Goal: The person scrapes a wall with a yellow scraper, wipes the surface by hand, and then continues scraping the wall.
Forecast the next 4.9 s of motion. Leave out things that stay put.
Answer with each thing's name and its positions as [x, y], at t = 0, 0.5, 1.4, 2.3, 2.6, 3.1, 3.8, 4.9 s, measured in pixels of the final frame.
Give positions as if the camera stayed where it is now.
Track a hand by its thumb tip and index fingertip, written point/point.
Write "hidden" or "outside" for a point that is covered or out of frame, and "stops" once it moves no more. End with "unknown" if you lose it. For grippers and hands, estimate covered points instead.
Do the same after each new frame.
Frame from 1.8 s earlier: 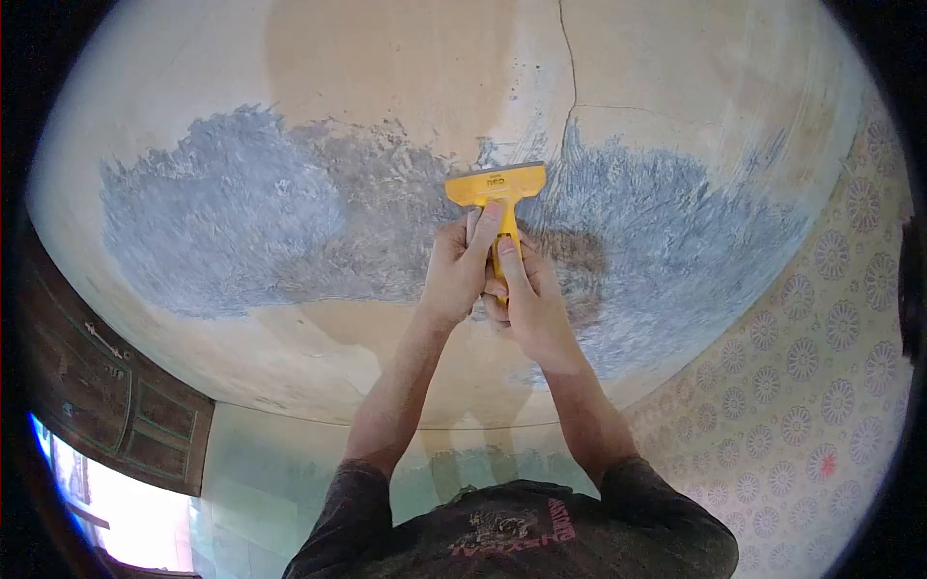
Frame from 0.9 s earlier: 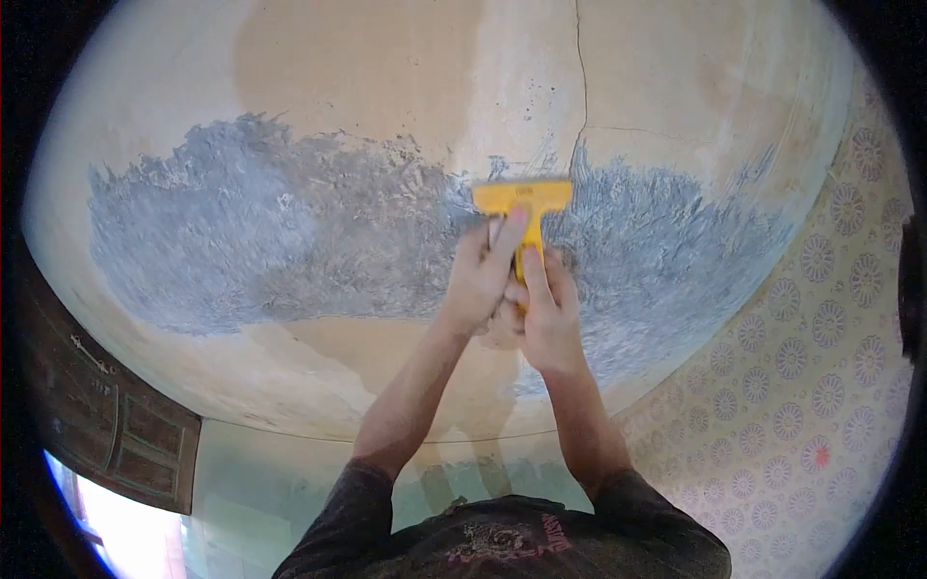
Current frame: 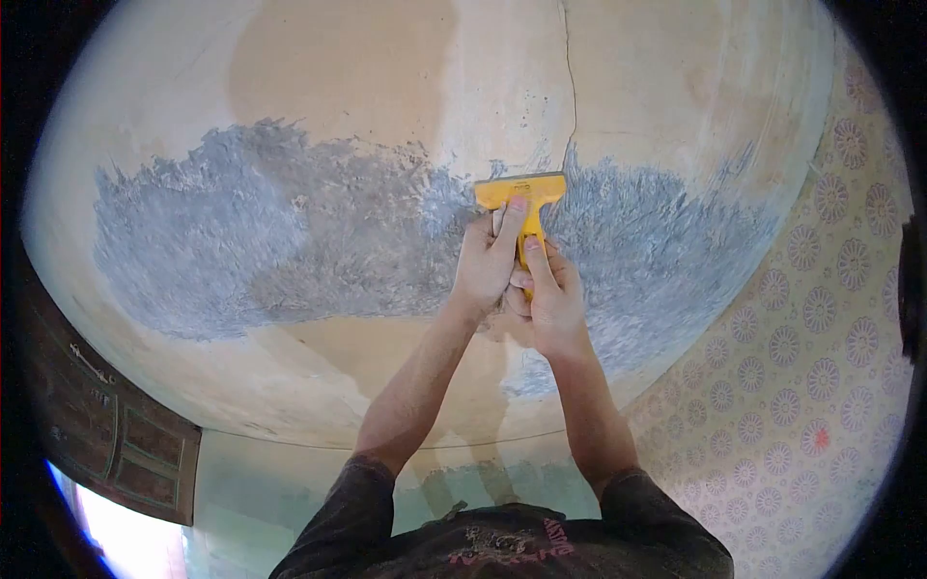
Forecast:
yellow scraper: [524, 207] [526, 202] [514, 200] [511, 211] [516, 209] [535, 210] [523, 183] [526, 162]
left hand: [520, 203]/[534, 233] [520, 200]/[536, 231] [500, 193]/[519, 226] [497, 192]/[510, 227] [503, 197]/[516, 233] [521, 201]/[536, 231] [506, 178]/[520, 208] [513, 151]/[521, 186]
right hand: [532, 240]/[513, 245] [535, 238]/[516, 247] [517, 240]/[499, 252] [514, 233]/[497, 245] [518, 231]/[501, 243] [535, 239]/[516, 248] [530, 217]/[509, 228] [536, 196]/[512, 208]

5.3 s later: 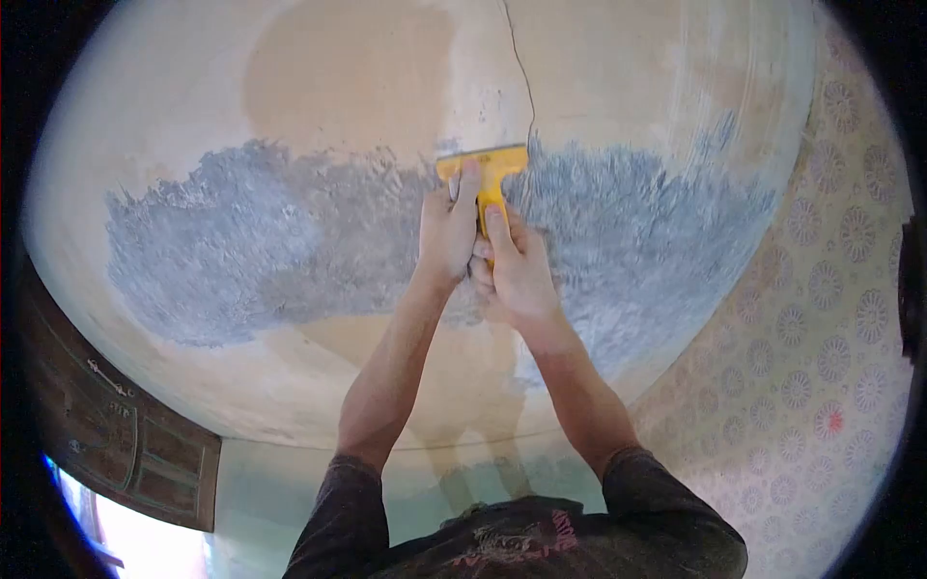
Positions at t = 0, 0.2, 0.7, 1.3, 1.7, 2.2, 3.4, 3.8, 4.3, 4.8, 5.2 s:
yellow scraper: [487, 179] [472, 146] [486, 202] [467, 178] [473, 217] [447, 114] [448, 186] [455, 190] [480, 443] [458, 486] [444, 486]
small folded piece of sandpaper: hidden hidden hidden hidden hidden hidden hidden hidden hidden [420, 489] [380, 508]
left hand: [474, 170]/[493, 203] [460, 143]/[478, 177] [469, 186]/[479, 216] [447, 169]/[466, 200] [455, 208]/[469, 245] [425, 117]/[449, 149] [428, 171]/[444, 200] [440, 181]/[448, 213] [477, 443]/[478, 456] [440, 484]/[451, 493] [385, 499]/[416, 475]
right hand: [492, 213]/[474, 222] [481, 172]/[461, 182] [491, 222]/[474, 232] [473, 208]/[460, 225] [475, 234]/[462, 247] [455, 148]/[440, 167] [450, 202]/[441, 227] [459, 214]/[450, 238] [494, 453]/[473, 469] [477, 503]/[451, 515] [448, 504]/[462, 490]

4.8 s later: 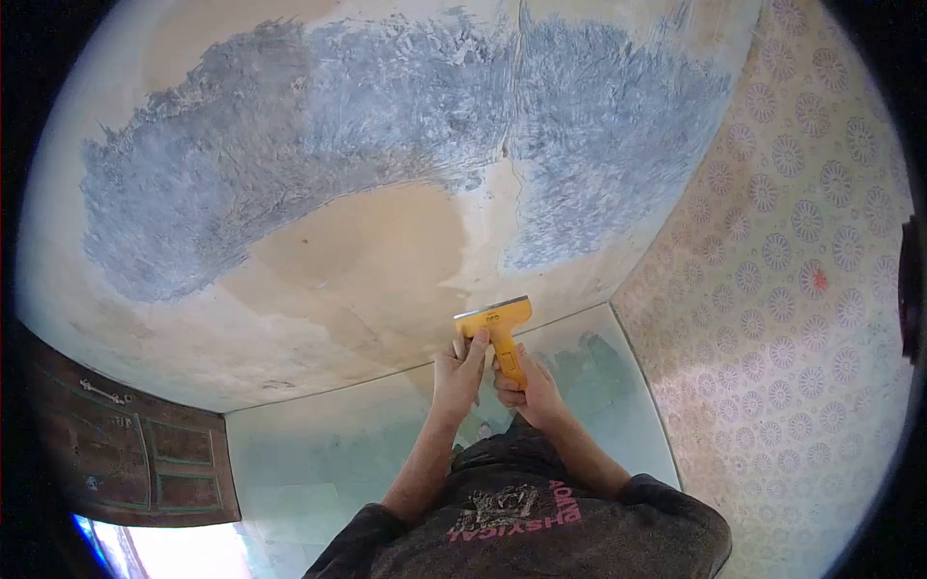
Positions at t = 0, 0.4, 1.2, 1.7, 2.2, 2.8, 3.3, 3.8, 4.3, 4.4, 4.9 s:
yellow scraper: [498, 331] [488, 326] [524, 256] [502, 198] [474, 80] [465, 53] [464, 45] [466, 58] [452, 86] stops
small folded piece of sandpaper: [459, 346] [427, 367] [456, 289] [483, 239] [454, 106] [447, 73] [446, 58] [448, 72] [433, 94] stops
left hand: [481, 331]/[490, 345] [435, 347]/[457, 321] [486, 271]/[479, 250] [507, 223]/[507, 218] [472, 91]/[481, 117] [456, 55]/[484, 70] [462, 41]/[484, 61] [463, 55]/[478, 78] [448, 74]/[465, 94] stops
right hand: [520, 345]/[497, 367] [494, 352]/[504, 332] [531, 281]/[552, 255] [522, 232]/[534, 208] [491, 117]/[497, 73] [472, 86]/[477, 46] [475, 84]/[479, 41] [472, 94]/[488, 48] [470, 132]/[468, 161] [473, 130]/[471, 162] [471, 123]/[469, 157]

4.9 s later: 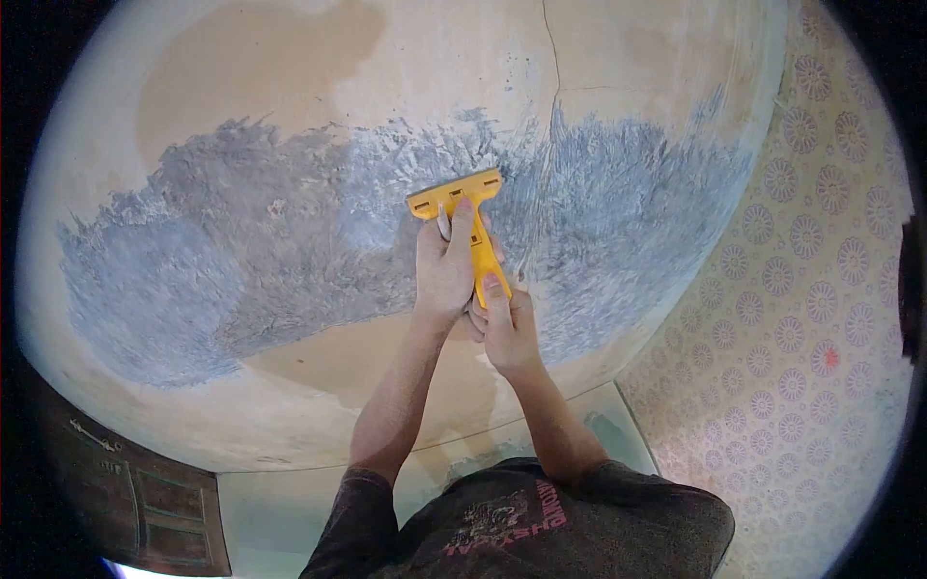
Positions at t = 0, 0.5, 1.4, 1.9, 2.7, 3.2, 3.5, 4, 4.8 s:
yellow scraper: [466, 220] [467, 230] [464, 203] [460, 203] [455, 231] stops
small folded piece of sandpaper: [443, 224] [445, 234] [439, 211] [436, 214] [433, 242] [430, 234] [427, 241] [424, 235] [425, 233]
left hand: [463, 203]/[483, 227] [468, 215]/[483, 239] [459, 186]/[477, 211] [458, 190]/[478, 211] [458, 216]/[468, 230] [452, 211]/[470, 237] [451, 218]/[466, 244] [448, 209]/[463, 232] [446, 211]/[463, 235]
right hand: [491, 274]/[488, 316] [485, 284]/[487, 326] [483, 261]/[479, 297] [481, 261]/[480, 300] [473, 286]/[476, 325] [471, 286]/[470, 324] [465, 293]/[467, 329] [461, 287]/[465, 325] [464, 284]/[466, 322]

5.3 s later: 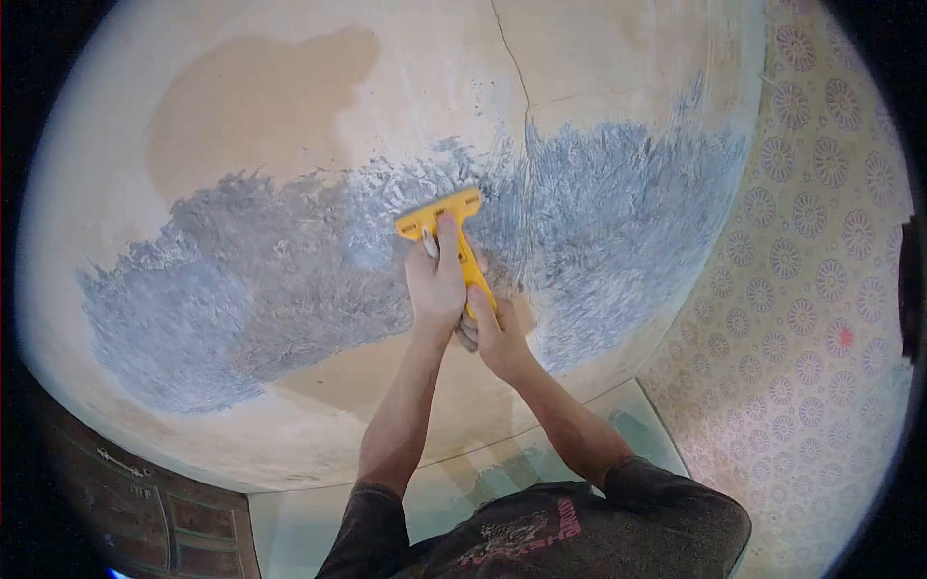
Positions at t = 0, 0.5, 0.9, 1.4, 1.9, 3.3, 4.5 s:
yellow scraper: [453, 237] [460, 203] [471, 191] [469, 218] [463, 176] [481, 459] [491, 487]
small folded piece of sandpaper: [430, 243] [429, 199] [444, 187] [440, 217] [431, 173] hidden hidden
left hand: [447, 216]/[466, 238] [453, 177]/[473, 199] [466, 170]/[487, 203] [462, 193]/[481, 215] [455, 150]/[479, 186] [479, 458]/[490, 463] [484, 496]/[487, 501]
right hand: [474, 286]/[475, 323] [478, 249]/[480, 294] [493, 238]/[492, 282] [486, 259]/[492, 304] [479, 225]/[478, 266] [483, 486]/[492, 468] [490, 501]/[499, 495]

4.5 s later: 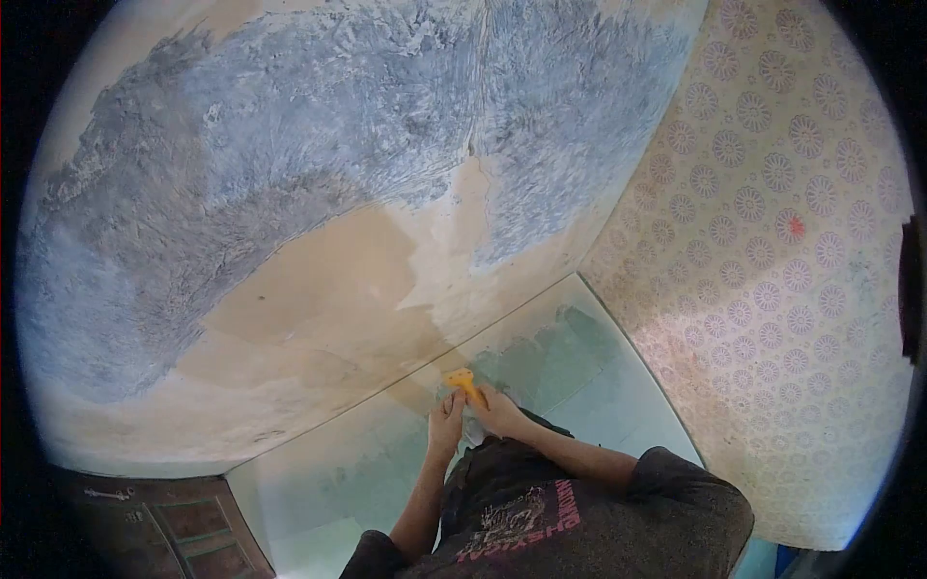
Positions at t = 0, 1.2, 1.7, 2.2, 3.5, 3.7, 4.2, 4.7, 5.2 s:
yellow scraper: [466, 384] [467, 294] [417, 259] [394, 258] [390, 258] [387, 259] [396, 268] [396, 260] [407, 249]
left hand: [462, 394]/[465, 401] [460, 301]/[469, 317] [411, 259]/[432, 277] [387, 256]/[407, 260] [376, 257]/[400, 270] [377, 254]/[391, 256] [382, 264]/[404, 272] [380, 259]/[398, 273] [394, 249]/[409, 261]
right hand: [470, 400]/[475, 393] [476, 307]/[474, 280] [418, 283]/[427, 256] [391, 281]/[397, 255] [384, 276]/[399, 253] [382, 276]/[394, 256] [391, 288]/[405, 268] [387, 279]/[403, 258] [395, 268]/[413, 248]

